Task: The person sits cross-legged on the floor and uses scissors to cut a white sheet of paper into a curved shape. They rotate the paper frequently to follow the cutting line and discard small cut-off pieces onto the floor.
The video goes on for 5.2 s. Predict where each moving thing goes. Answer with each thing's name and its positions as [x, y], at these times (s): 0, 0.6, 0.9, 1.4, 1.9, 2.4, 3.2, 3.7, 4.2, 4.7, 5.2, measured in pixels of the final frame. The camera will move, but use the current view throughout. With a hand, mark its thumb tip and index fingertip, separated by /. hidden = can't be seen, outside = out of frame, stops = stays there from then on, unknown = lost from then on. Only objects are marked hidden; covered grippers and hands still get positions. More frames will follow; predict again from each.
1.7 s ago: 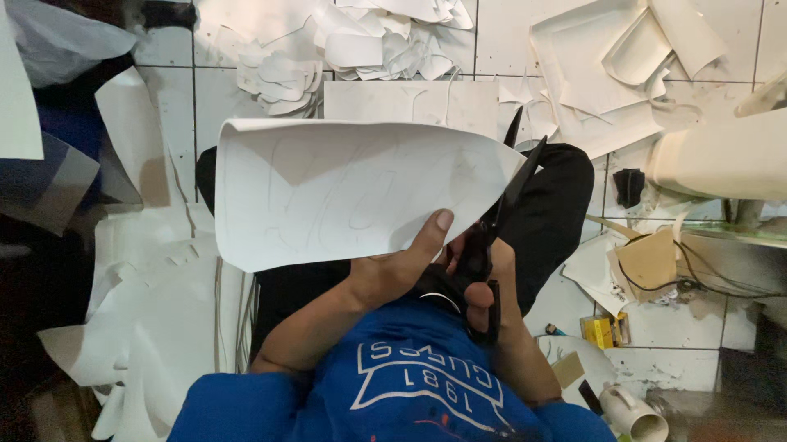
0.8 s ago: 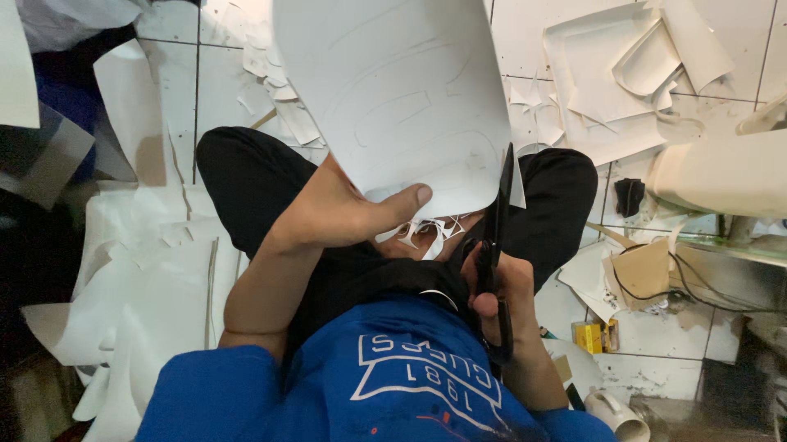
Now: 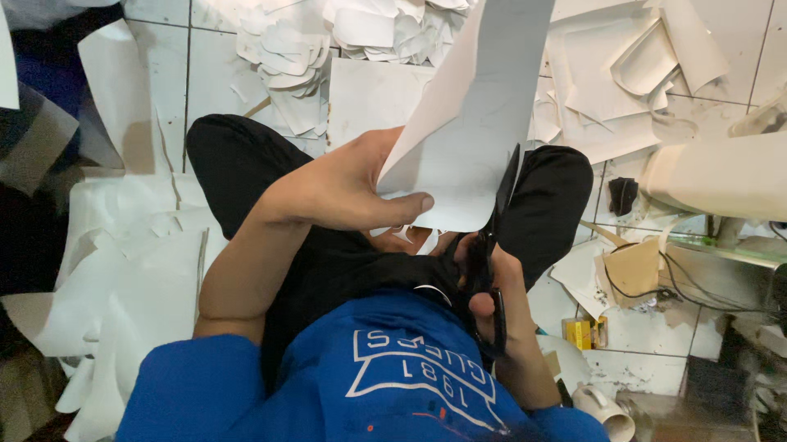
black scissors: [487, 249] [490, 251] [496, 233] [493, 236] [489, 242] [490, 246] [481, 252] stops
white paper sheet: [473, 123] [478, 115] [509, 95] [498, 100] [512, 117] [522, 120] [499, 137] [519, 148] [520, 156] [527, 182] [475, 202]
left hand: [427, 209]/[447, 183] [418, 193]/[442, 154] [465, 190]/[419, 102] [471, 200]/[463, 135] [464, 215]/[468, 146] [471, 204]/[464, 159] [475, 216]/[470, 139] [468, 218]/[487, 138] [469, 216]/[478, 102] [478, 223]/[501, 136] [486, 235]/[510, 156]
right hand: [484, 329]/[457, 273] [482, 320]/[470, 295] [488, 302]/[461, 267] [489, 315]/[456, 249] [486, 316]/[453, 263] [485, 316]/[456, 277] [485, 326]/[453, 290] [480, 326]/[463, 301] [474, 320]/[465, 300] [476, 312]/[459, 286] [476, 310]/[458, 281]

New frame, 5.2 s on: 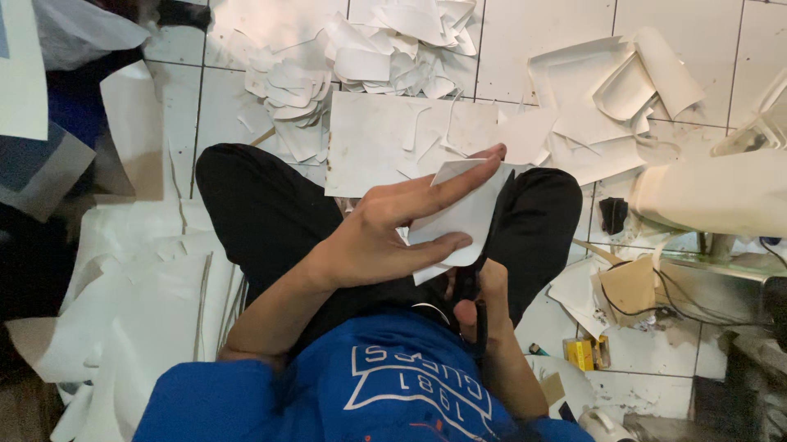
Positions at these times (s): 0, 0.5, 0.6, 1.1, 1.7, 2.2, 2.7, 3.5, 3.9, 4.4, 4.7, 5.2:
black scissors: [475, 268] [486, 251] [524, 239] [589, 177] [477, 234] [459, 248] [465, 235] [467, 248] [464, 249] [464, 248] [463, 250] [460, 259]
white paper sheet: [461, 215] [460, 205] [453, 211] [478, 181] [390, 97] [449, 162] [449, 161] [455, 150] [447, 138] [467, 147] [475, 150] [479, 167]
left hand: [473, 246]/[488, 173] [460, 230]/[483, 157] [453, 241]/[474, 143] [466, 225]/[466, 204] [400, 137]/[382, 126] [440, 197]/[418, 182] [440, 199]/[418, 180] [448, 188]/[428, 172] [455, 200]/[431, 196] [456, 202]/[437, 154] [451, 203]/[443, 141] [450, 206]/[455, 139]
right hand: [468, 320]/[453, 296] [473, 300]/[455, 287] [487, 285]/[475, 261] [477, 191]/[504, 179] [449, 262]/[471, 245] [447, 301]/[433, 248] [449, 309]/[439, 250] [464, 315]/[445, 274] [462, 311]/[447, 290] [466, 311]/[447, 284] [462, 316]/[450, 296] [464, 326]/[448, 305]

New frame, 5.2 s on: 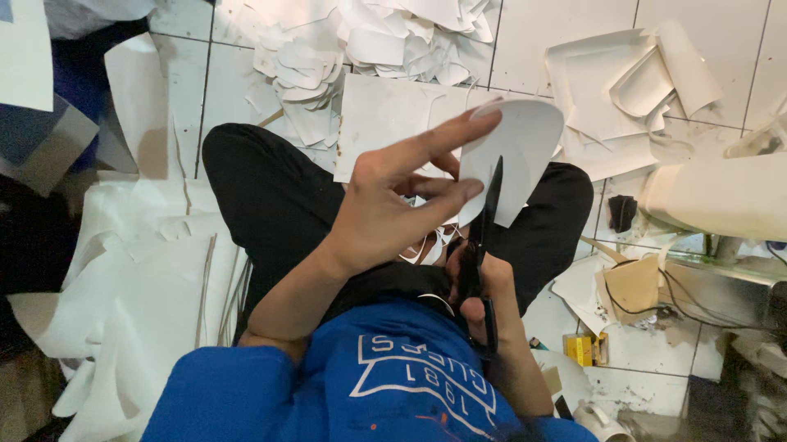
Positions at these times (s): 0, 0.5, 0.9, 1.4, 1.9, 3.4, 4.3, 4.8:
black scissors: [477, 252] [482, 250] [481, 253] [482, 264] [475, 254] [494, 251] stops
white paper sheet: [510, 157] [514, 168] [516, 185] [517, 195] [504, 212] [522, 196] [524, 186] [526, 181]
left hand: [475, 196]/[488, 126] [477, 206]/[492, 132] [489, 206]/[504, 151] [491, 221]/[495, 155] [479, 195]/[478, 178] [492, 207]/[478, 209] [491, 196]/[478, 191] [486, 204]/[478, 196]
right hand: [481, 319]/[461, 297] [477, 312]/[463, 297] [482, 317]/[459, 309] [486, 313]/[464, 295] [508, 319]/[455, 244] [520, 313]/[464, 287] [520, 320]/[482, 230] [511, 320]/[466, 229]

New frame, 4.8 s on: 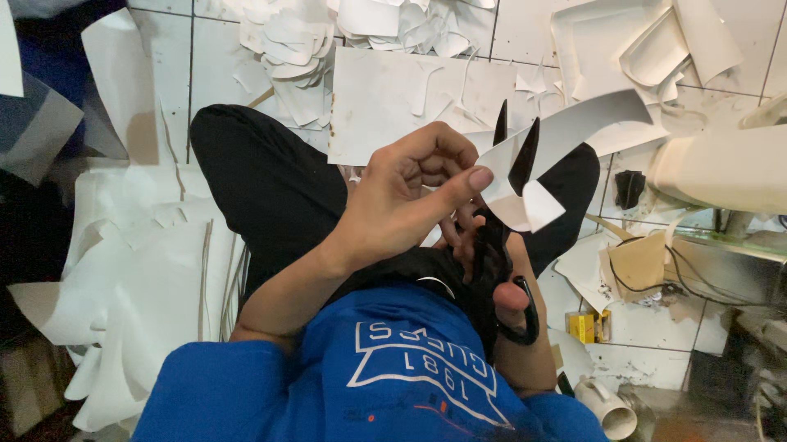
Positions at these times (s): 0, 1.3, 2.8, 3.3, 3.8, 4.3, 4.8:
black scissors: [497, 231] [499, 240] [488, 229] [494, 227] [495, 213] [492, 233] [483, 233]
white paper sheet: [529, 160] [522, 140] [504, 143] [501, 172] [493, 183] [454, 198] [356, 89]
left hand: [485, 186]/[476, 178] [489, 178]/[506, 161] [490, 178]/[492, 118] [492, 198]/[494, 144] [479, 204]/[499, 160] [434, 203]/[472, 168] [333, 89]/[320, 69]
right hand: [512, 307]/[466, 211] [523, 316]/[467, 263] [485, 292]/[462, 266] [491, 285]/[468, 272] [499, 283]/[469, 257] [499, 291]/[485, 284] [475, 268]/[500, 266]

